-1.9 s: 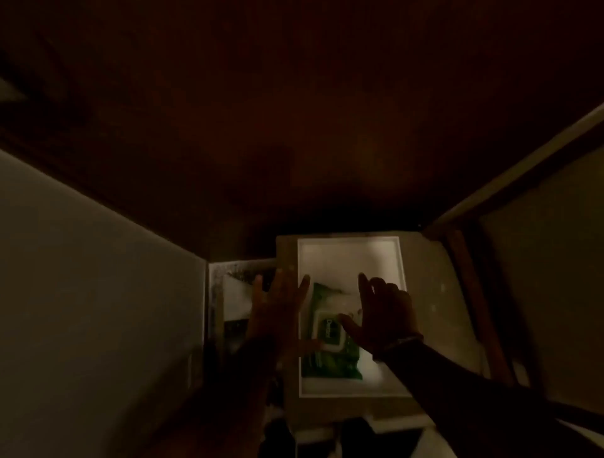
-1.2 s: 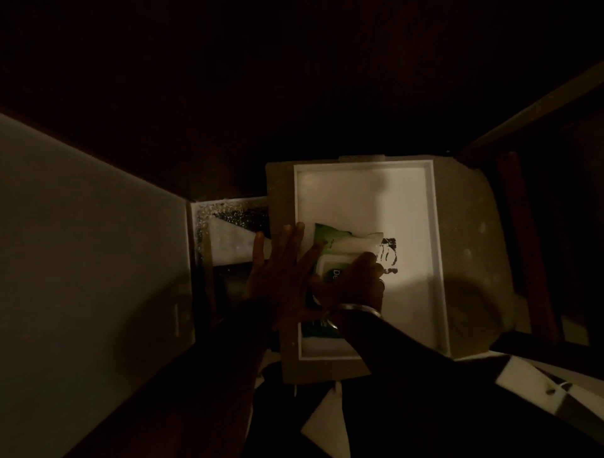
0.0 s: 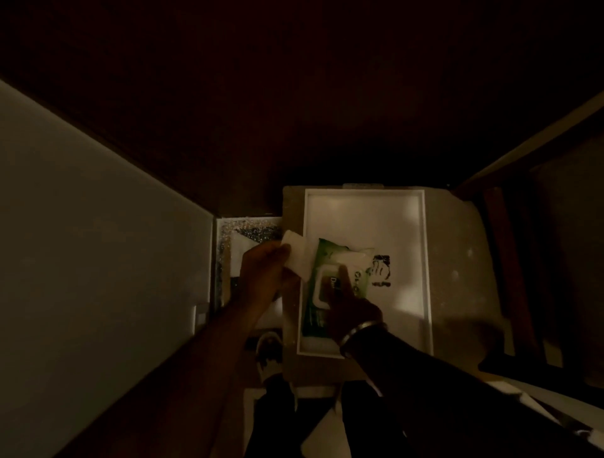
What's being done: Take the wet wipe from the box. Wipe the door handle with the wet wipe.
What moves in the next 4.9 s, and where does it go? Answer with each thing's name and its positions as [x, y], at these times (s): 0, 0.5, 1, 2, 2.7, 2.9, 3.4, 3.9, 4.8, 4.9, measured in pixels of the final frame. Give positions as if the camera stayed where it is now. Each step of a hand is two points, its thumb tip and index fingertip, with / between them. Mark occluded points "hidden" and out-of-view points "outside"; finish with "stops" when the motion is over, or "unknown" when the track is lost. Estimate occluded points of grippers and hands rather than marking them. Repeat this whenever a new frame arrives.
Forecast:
white wet wipe: [296, 253] [221, 101] hidden outside outside outside hidden outside outside outside
green wet wipe pack with flip lid: [335, 286] outside hidden hidden hidden hidden hidden hidden hidden hidden
left hand: [287, 249]/[292, 245] [161, 44]/[221, 80] unknown
right hand: [324, 307]/[318, 274] [219, 76]/outside unknown

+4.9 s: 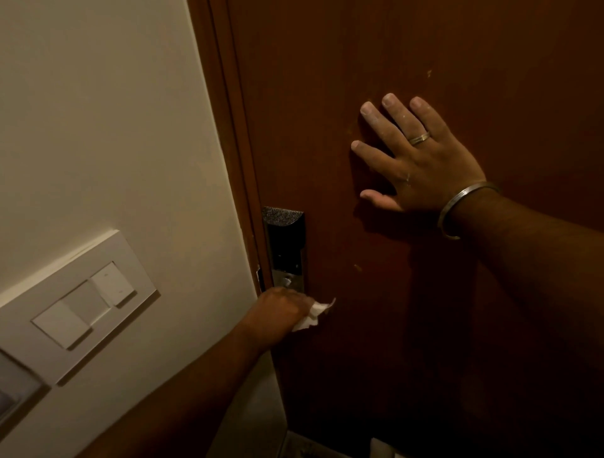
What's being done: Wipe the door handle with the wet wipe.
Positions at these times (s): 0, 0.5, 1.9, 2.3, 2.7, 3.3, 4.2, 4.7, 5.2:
white wet wipe: [311, 315] [327, 316] hidden [293, 302] [292, 304] [299, 313] [289, 307] [290, 290] [299, 293]
left hand: [304, 322]/[309, 312] [303, 329]/[313, 303] [293, 305]/[296, 295] [282, 308]/[292, 277] [286, 289]/[291, 286] [287, 291]/[292, 296] [289, 305]/[293, 296] [285, 293]/[293, 288] [285, 311]/[309, 285]

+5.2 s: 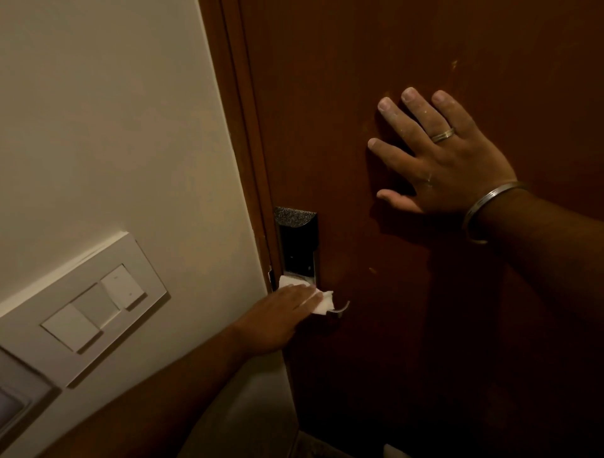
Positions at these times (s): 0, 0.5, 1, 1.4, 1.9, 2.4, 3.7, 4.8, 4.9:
white wet wipe: [311, 296] [328, 305] [344, 317] [345, 312] [325, 306] [339, 307] [330, 310] [414, 373] [374, 381]
left hand: [297, 314]/[322, 288] [313, 333]/[333, 309] [315, 327]/[331, 310] [330, 324]/[341, 308] [324, 327]/[338, 301] [334, 322]/[339, 310] [318, 324]/[332, 299] [412, 367]/[419, 361] [388, 362]/[388, 339]
right hand: [378, 183]/[380, 123] [379, 183]/[379, 124] [378, 184]/[380, 124] [380, 183]/[381, 124] [379, 184]/[380, 124] [378, 182]/[380, 124] [379, 183]/[381, 124] [390, 194]/[390, 147] [432, 283]/[427, 252]

